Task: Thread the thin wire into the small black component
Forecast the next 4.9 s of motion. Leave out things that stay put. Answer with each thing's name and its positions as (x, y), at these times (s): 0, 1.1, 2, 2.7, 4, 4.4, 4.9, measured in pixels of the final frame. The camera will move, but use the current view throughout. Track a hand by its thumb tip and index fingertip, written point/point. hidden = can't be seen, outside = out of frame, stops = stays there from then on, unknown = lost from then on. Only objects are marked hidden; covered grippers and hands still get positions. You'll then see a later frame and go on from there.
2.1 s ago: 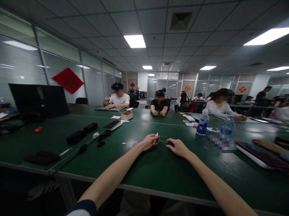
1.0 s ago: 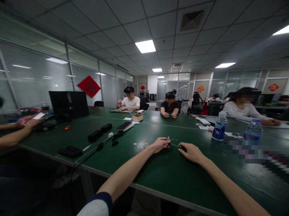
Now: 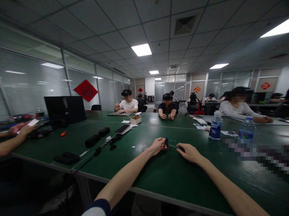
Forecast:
left hand: (166, 138)/(167, 141) (167, 140)/(167, 141) (168, 142)/(169, 142) stops

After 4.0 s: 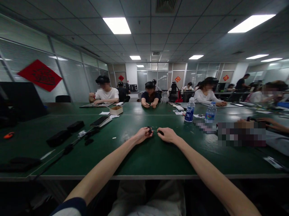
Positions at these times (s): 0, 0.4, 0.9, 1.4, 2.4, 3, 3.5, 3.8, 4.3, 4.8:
small black component: (150, 131) (150, 131) (150, 130) (150, 131) (150, 132) (156, 138) (153, 135) (152, 136) stops
thin wire tool with black handle: (158, 131) (159, 132) (159, 132) (159, 133) (158, 131) (164, 126) (163, 127) (161, 130) stops
left hand: (150, 129)/(152, 129) (150, 129)/(152, 129) (150, 129)/(152, 129) (151, 129)/(152, 129) (151, 129)/(151, 131) (157, 135)/(157, 137) (154, 135)/(156, 135) (153, 136)/(156, 135) (152, 138)/(156, 135) (152, 133)/(155, 132)
right hand: (158, 134)/(158, 132) (159, 133)/(159, 133) (159, 133)/(159, 133) (159, 133)/(159, 133) (157, 132)/(161, 132) (164, 127)/(168, 130) (164, 127)/(167, 130) (161, 130)/(164, 132) stops

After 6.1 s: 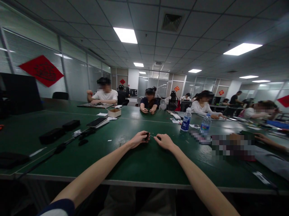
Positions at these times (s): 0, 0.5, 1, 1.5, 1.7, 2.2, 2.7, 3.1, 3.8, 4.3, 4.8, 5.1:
left hand: (148, 136)/(150, 134) (149, 138)/(151, 135) (149, 142)/(153, 139) (148, 134)/(149, 133) (147, 134)/(149, 133) (148, 135)/(150, 133) (149, 138)/(151, 135) stops

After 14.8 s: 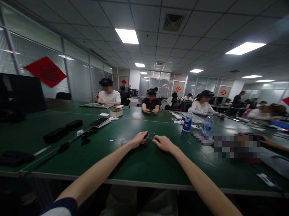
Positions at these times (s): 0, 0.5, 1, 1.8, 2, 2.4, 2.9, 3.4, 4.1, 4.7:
thin wire tool with black handle: (154, 139) (154, 138) (154, 138) (154, 137) (154, 138) (154, 137) (166, 131) (155, 139) stops
right hand: (154, 141)/(154, 140) (154, 140)/(154, 140) (154, 140)/(155, 139) (154, 139)/(156, 138) (154, 139)/(156, 138) (154, 139)/(156, 138) (166, 131)/(166, 132) (155, 140)/(156, 140) stops

